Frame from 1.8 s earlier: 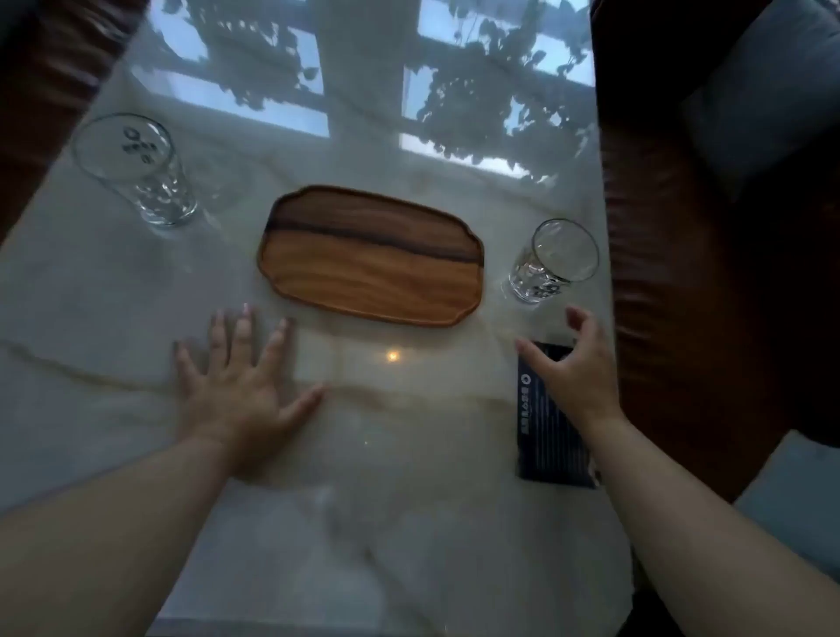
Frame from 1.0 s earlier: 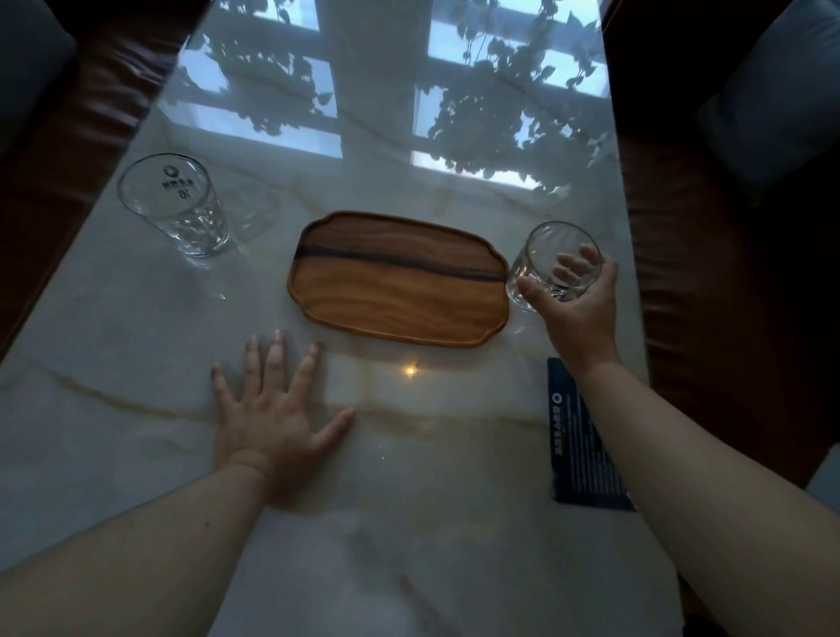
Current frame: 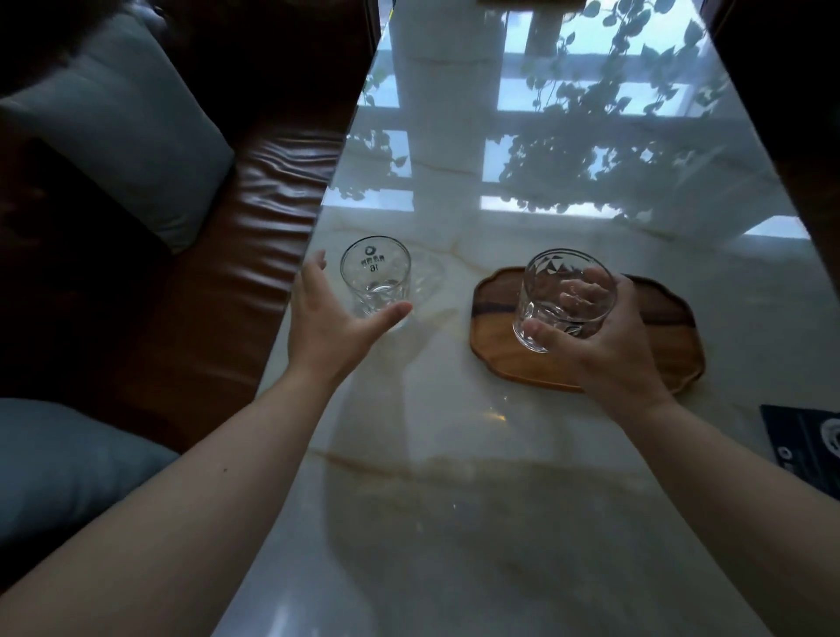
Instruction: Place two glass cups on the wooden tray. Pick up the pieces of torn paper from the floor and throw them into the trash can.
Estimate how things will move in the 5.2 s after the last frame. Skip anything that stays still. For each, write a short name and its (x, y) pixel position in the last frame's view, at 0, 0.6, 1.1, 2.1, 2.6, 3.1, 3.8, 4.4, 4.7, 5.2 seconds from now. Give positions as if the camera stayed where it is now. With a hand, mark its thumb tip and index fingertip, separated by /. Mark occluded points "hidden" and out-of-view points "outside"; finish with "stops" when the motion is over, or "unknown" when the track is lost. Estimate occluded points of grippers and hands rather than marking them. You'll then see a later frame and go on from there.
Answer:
faceted clear glass cup: (563, 299) (596, 305) (669, 311) (663, 317) (663, 317) (663, 317) hidden hidden hidden hidden
clear glass cup with logo: (377, 277) (423, 271) (536, 289) (530, 291) (530, 291) (530, 291) (530, 291) hidden hidden hidden
left hand: (406, 306)/(326, 254) (456, 299)/(404, 252) (576, 324)/(531, 263) (631, 460)/(561, 342) outside/(670, 605) outside outside outside outside outside
right hand: (527, 328)/(579, 273) (554, 330)/(616, 279) (634, 331)/(696, 289) (716, 475)/(755, 378) outside outside outside outside outside outside

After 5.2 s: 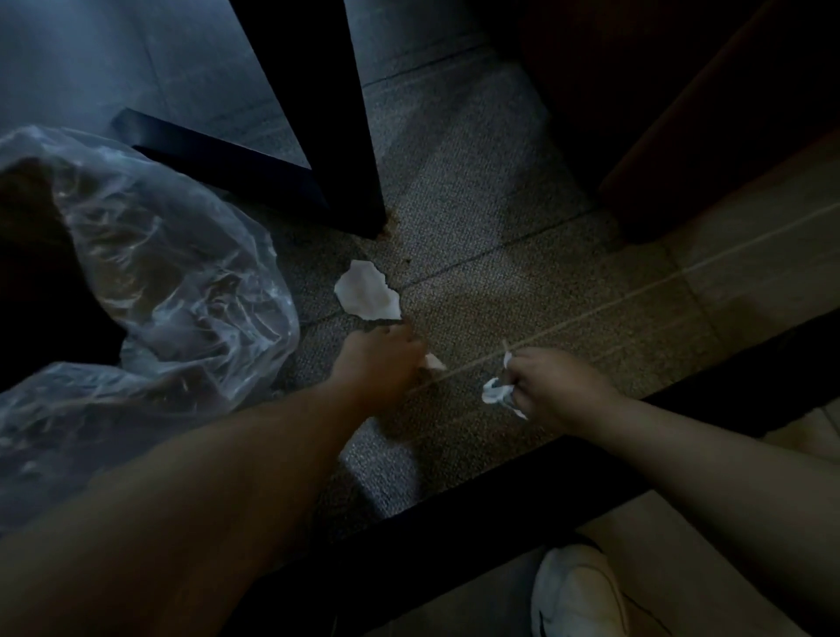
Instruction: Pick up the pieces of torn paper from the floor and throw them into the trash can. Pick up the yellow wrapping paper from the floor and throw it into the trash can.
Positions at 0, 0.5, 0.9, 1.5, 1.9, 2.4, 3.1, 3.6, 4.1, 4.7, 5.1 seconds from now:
crumpled white paper scrap: (501, 391) (414, 309) (384, 320) (454, 325) (338, 207) outside hidden hidden hidden hidden hidden
narrow white paper scrap: (432, 361) (393, 358) (367, 372) (264, 313) (85, 209) outside hidden hidden hidden hidden hidden
broad white paper scrap: (366, 292) (366, 292) (359, 284) (423, 293) (260, 192) outside hidden hidden hidden hidden hidden
small white paper scrap: (17, 627) (17, 627) (17, 627) (17, 627) (17, 627) (17, 627) (17, 627) (17, 627) (17, 627) (19, 547) (112, 463)
curled white paper scrap: hidden hidden hidden hidden hidden (94, 457) (94, 457) (94, 457) (94, 457) (94, 457) (61, 438)
left hand: (421, 365)/(413, 352) (384, 353)/(383, 354) (359, 376)/(351, 395) (431, 342)/(409, 349) (29, 214)/(65, 214) outside outside outside outside outside outside
right hand: (499, 394)/(506, 391) (415, 307)/(408, 291) (396, 320)/(374, 294) (431, 293)/(451, 297) (304, 203)/(320, 200) outside outside outside (26, 631)/(13, 586) outside/(14, 544) (96, 463)/(102, 441)

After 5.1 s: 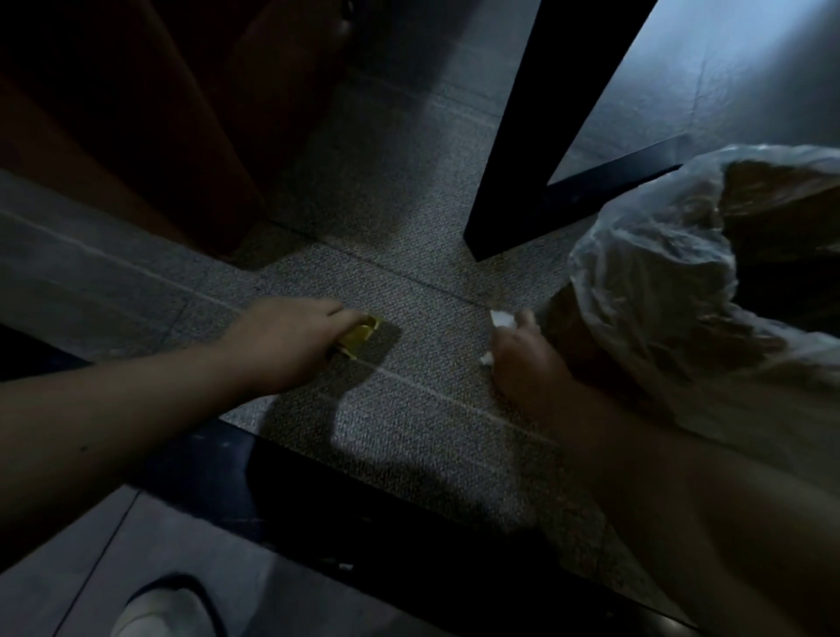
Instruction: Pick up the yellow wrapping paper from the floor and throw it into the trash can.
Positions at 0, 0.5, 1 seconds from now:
small white paper scrap: (487, 359) (420, 353) outside
curled white paper scrap: (505, 320) (636, 293) outside
yellow wrapping paper: (356, 335) (373, 287) outside
left hand: (336, 347)/(370, 310) (362, 321)/(395, 245) outside
right hand: (491, 353)/(497, 339) (440, 349)/(434, 343) outside

